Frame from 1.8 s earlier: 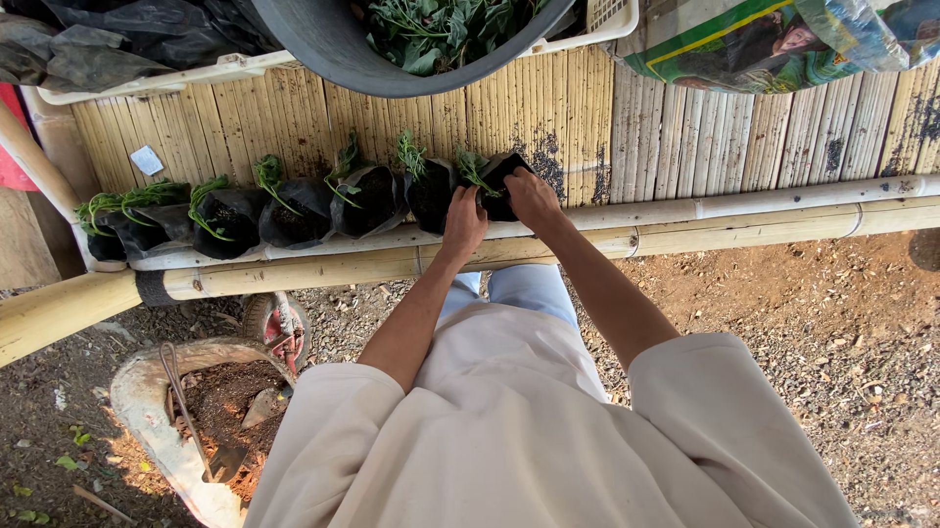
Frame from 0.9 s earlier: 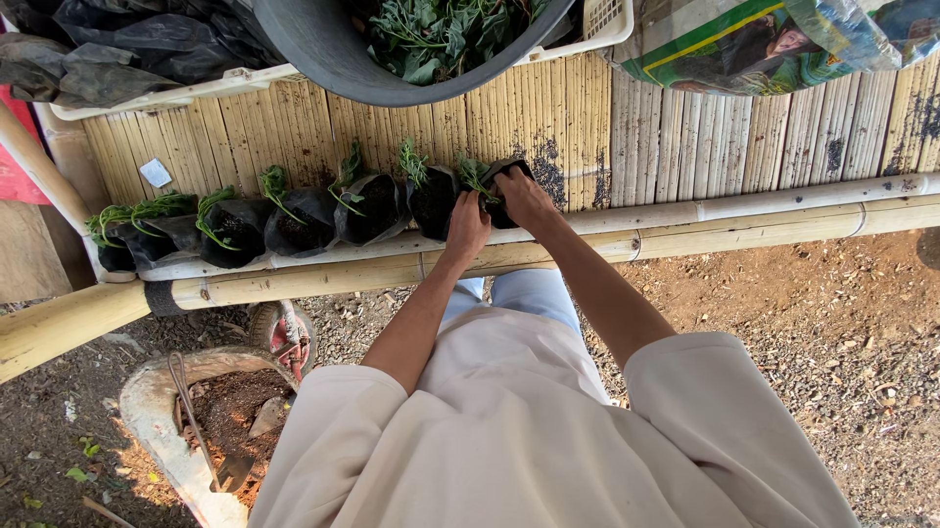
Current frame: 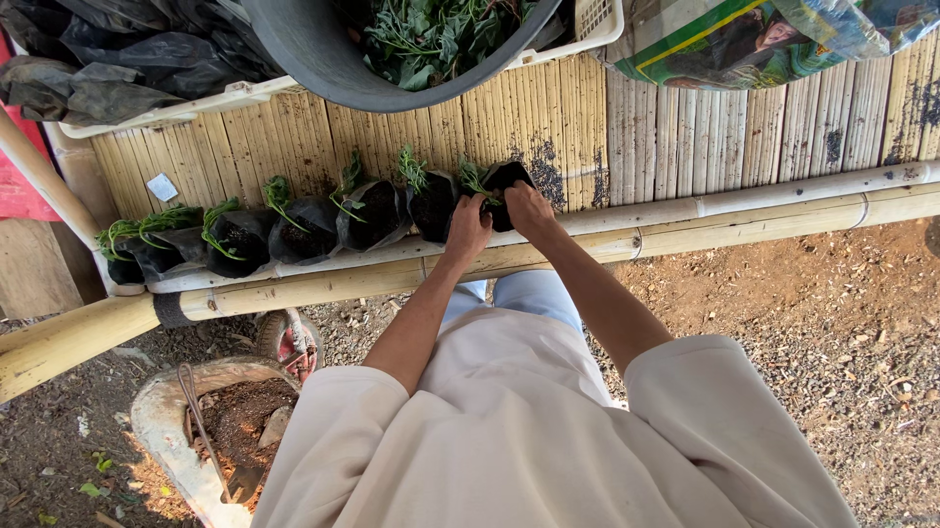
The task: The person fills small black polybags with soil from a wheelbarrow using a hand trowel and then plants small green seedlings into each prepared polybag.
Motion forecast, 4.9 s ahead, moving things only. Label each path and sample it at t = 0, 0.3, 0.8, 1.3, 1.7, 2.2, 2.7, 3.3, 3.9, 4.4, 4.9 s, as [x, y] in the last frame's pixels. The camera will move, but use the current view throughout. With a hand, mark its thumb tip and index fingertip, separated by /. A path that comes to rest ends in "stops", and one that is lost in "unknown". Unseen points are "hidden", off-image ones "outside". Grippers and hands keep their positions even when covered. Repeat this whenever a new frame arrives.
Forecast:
black polybag with soil and seedling: [504, 192] [503, 192] [503, 190] [499, 195] [498, 194] [511, 211] [540, 229] [577, 244] [641, 278] [641, 278] hidden
left hand: [487, 213]/[485, 196] [486, 216]/[485, 200] [479, 207]/[482, 193] [471, 213]/[473, 191] [470, 213]/[470, 189] [490, 212]/[485, 188] [513, 208]/[511, 179] [544, 220]/[539, 190] [553, 255]/[537, 230] [455, 400]/[426, 400] [424, 464]/[401, 469]
right hand: [510, 201]/[510, 199] [504, 212]/[499, 193] [518, 181]/[524, 171] [528, 188]/[527, 175] [528, 188]/[530, 173] [513, 198]/[522, 182] [546, 203]/[556, 177] [579, 217]/[587, 185] [588, 235]/[585, 202] [451, 378]/[426, 371] [424, 451]/[397, 451]

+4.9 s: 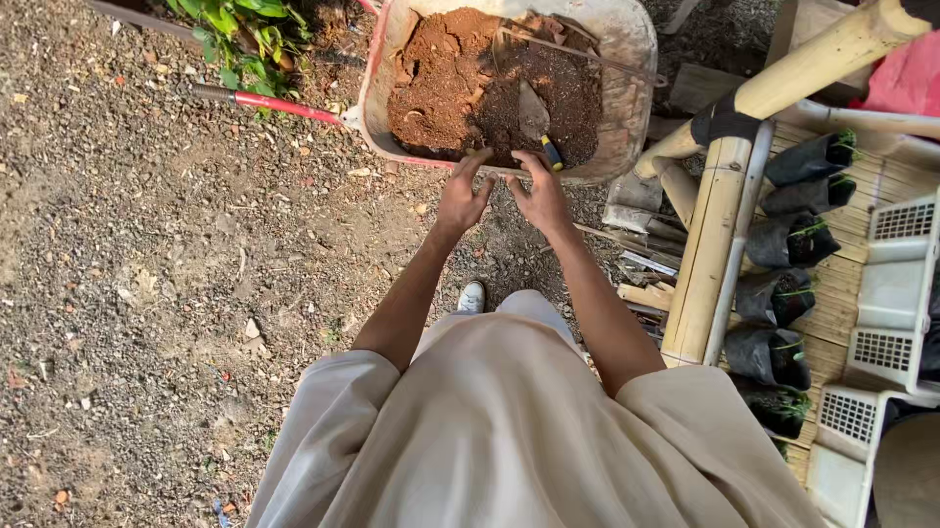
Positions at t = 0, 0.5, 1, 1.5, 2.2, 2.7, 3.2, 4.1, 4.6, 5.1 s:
hand trowel with yellow and black handle: [538, 120] [538, 120] [538, 120] [538, 120] [461, 152] [462, 139] [497, 130] [737, 476] outside outside
left hand: [496, 177]/[492, 150] [508, 136]/[496, 112] [494, 91]/[483, 58] [471, 84]/[466, 63] [456, 143]/[453, 132] [454, 145]/[458, 137] [473, 155]/[477, 146] [681, 434]/[720, 455] outside outside
right hand: [510, 180]/[516, 152] [529, 139]/[534, 112] [511, 89]/[517, 65] [484, 94]/[488, 84] [466, 188]/[472, 178] [455, 160]/[463, 170] [499, 167]/[508, 172] [653, 441]/[645, 445] outside outside

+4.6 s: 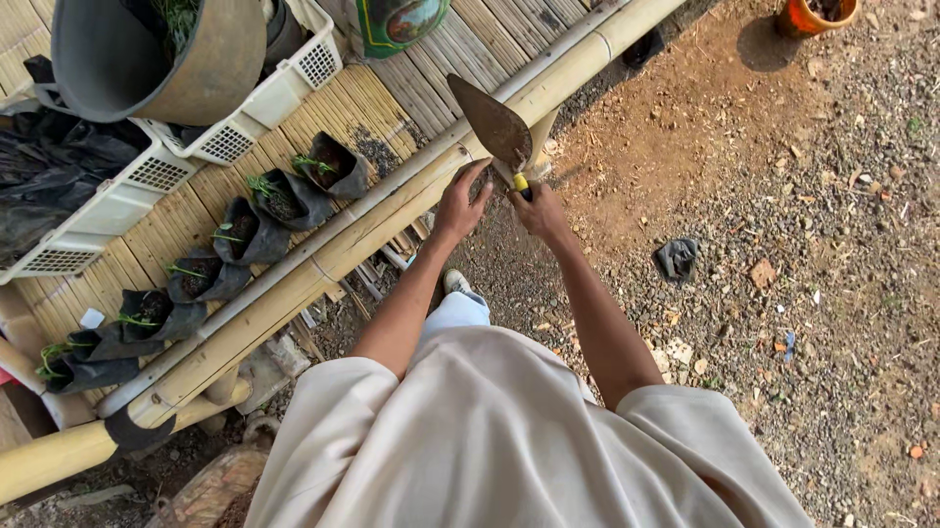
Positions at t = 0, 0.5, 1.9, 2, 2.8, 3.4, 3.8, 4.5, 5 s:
hand trowel with yellow and black handle: [498, 131] outside outside outside outside outside outside [458, 24] [447, 61]
printed plastic sack of dark potting mix: [397, 22] [397, 22] outside outside outside [467, 31] [466, 12] [463, 8] [464, 5]
left hand: [490, 186]/[487, 159] [481, 54]/[468, 29] outside outside outside [425, 71]/[417, 49] [422, 54]/[413, 32] [423, 50]/[416, 29] [427, 53]/[424, 30]
right hand: [510, 198]/[514, 203] [490, 58]/[500, 67] outside outside outside [482, 16]/[479, 3] outside [504, 18]/[512, 24] [474, 77]/[475, 77]

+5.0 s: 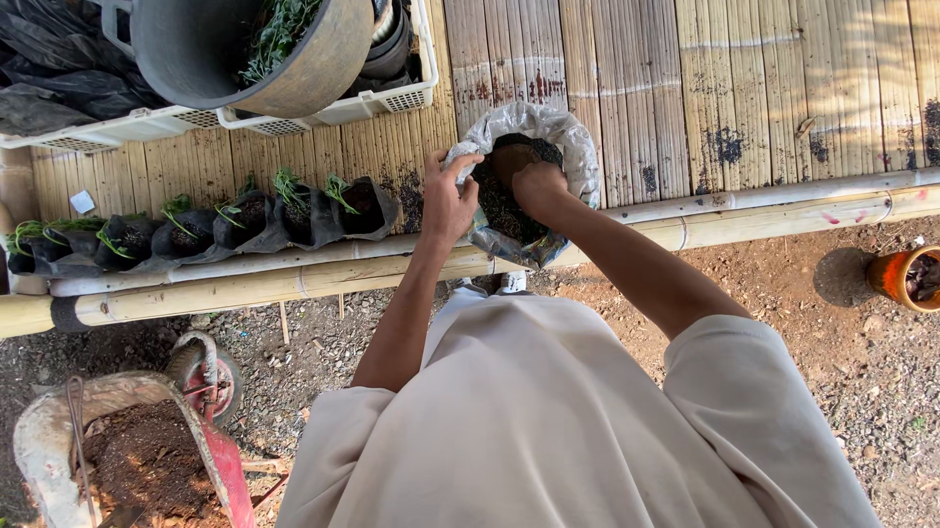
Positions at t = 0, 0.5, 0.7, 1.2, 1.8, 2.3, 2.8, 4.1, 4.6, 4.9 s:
hand trowel with yellow and black handle: [513, 163] [499, 189] [503, 187] [540, 190] [574, 182] [524, 195] [402, 232] [368, 234] [413, 198] [519, 157]
printed plastic sack of dark potting mix: [524, 182] [529, 180] [527, 180] [531, 173] [544, 172] [529, 178] stops
left hand: [471, 180]/[480, 158] [472, 178]/[480, 157] [471, 180]/[479, 158] [477, 172]/[479, 146] [485, 173]/[474, 143] [452, 195]/[433, 168] [353, 225]/[346, 203] [321, 215]/[318, 195] [350, 177]/[346, 150] [408, 160]/[407, 133]
right hand: [529, 196]/[531, 195] [528, 212]/[532, 211] [537, 212]/[550, 219] [581, 216]/[591, 219] [633, 214]/[637, 216] [589, 228]/[593, 224] [455, 272]/[464, 255] [422, 275]/[432, 256] [486, 264]/[495, 242] [574, 240]/[585, 219]

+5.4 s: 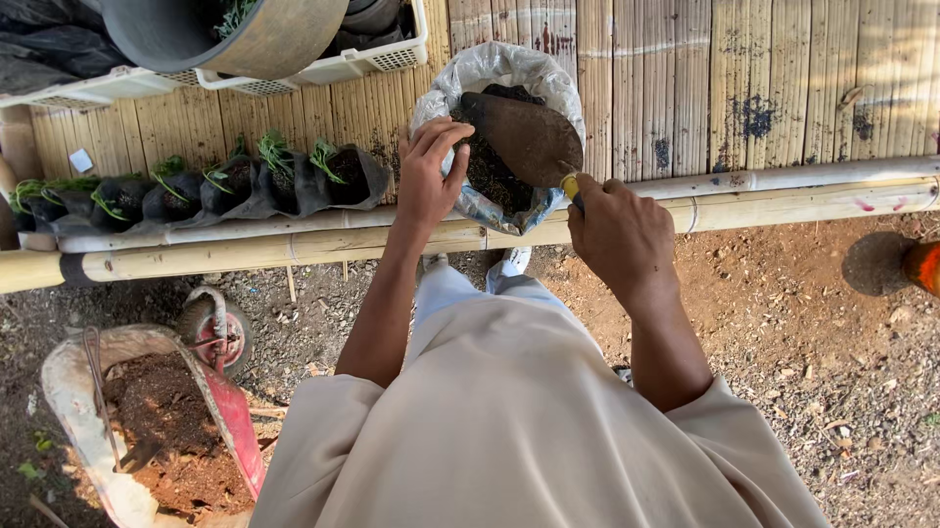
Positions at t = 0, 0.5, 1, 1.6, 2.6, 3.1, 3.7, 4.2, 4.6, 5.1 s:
hand trowel with yellow and black handle: [529, 141] [520, 138] [496, 151] outside outside outside outside outside hidden hidden
printed plastic sack of dark potting mix: [496, 138] [507, 139] [531, 150] [516, 154] outside outside [426, 139] stops
left hand: [467, 148]/[469, 133] [470, 149]/[475, 138] [450, 139]/[457, 125] [480, 163]/[461, 117] outside outside [524, 167]/[524, 141] [469, 301]/[465, 287] [361, 359]/[348, 344] [234, 426]/[225, 419]
right hand: [574, 207]/[585, 193] [558, 168]/[561, 174] [515, 166]/[514, 156] [559, 141]/[594, 83] outside outside [438, 179]/[431, 159] [413, 314]/[404, 305] [337, 368]/[323, 372] [249, 454]/[229, 451]

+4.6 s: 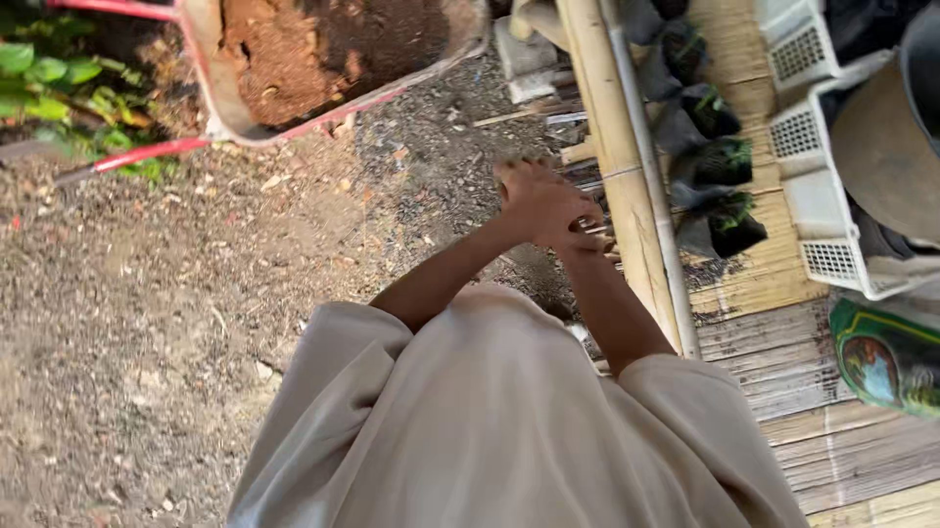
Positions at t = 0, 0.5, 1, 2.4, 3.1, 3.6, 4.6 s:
left hand: [595, 256]/[594, 231] [463, 106]/[464, 90] [533, 48]/[544, 43] outside outside outside outside
right hand: [508, 191]/[499, 175] [394, 106]/[390, 80] [492, 29]/[502, 12] outside [762, 4]/outside [723, 13]/[746, 4] outside

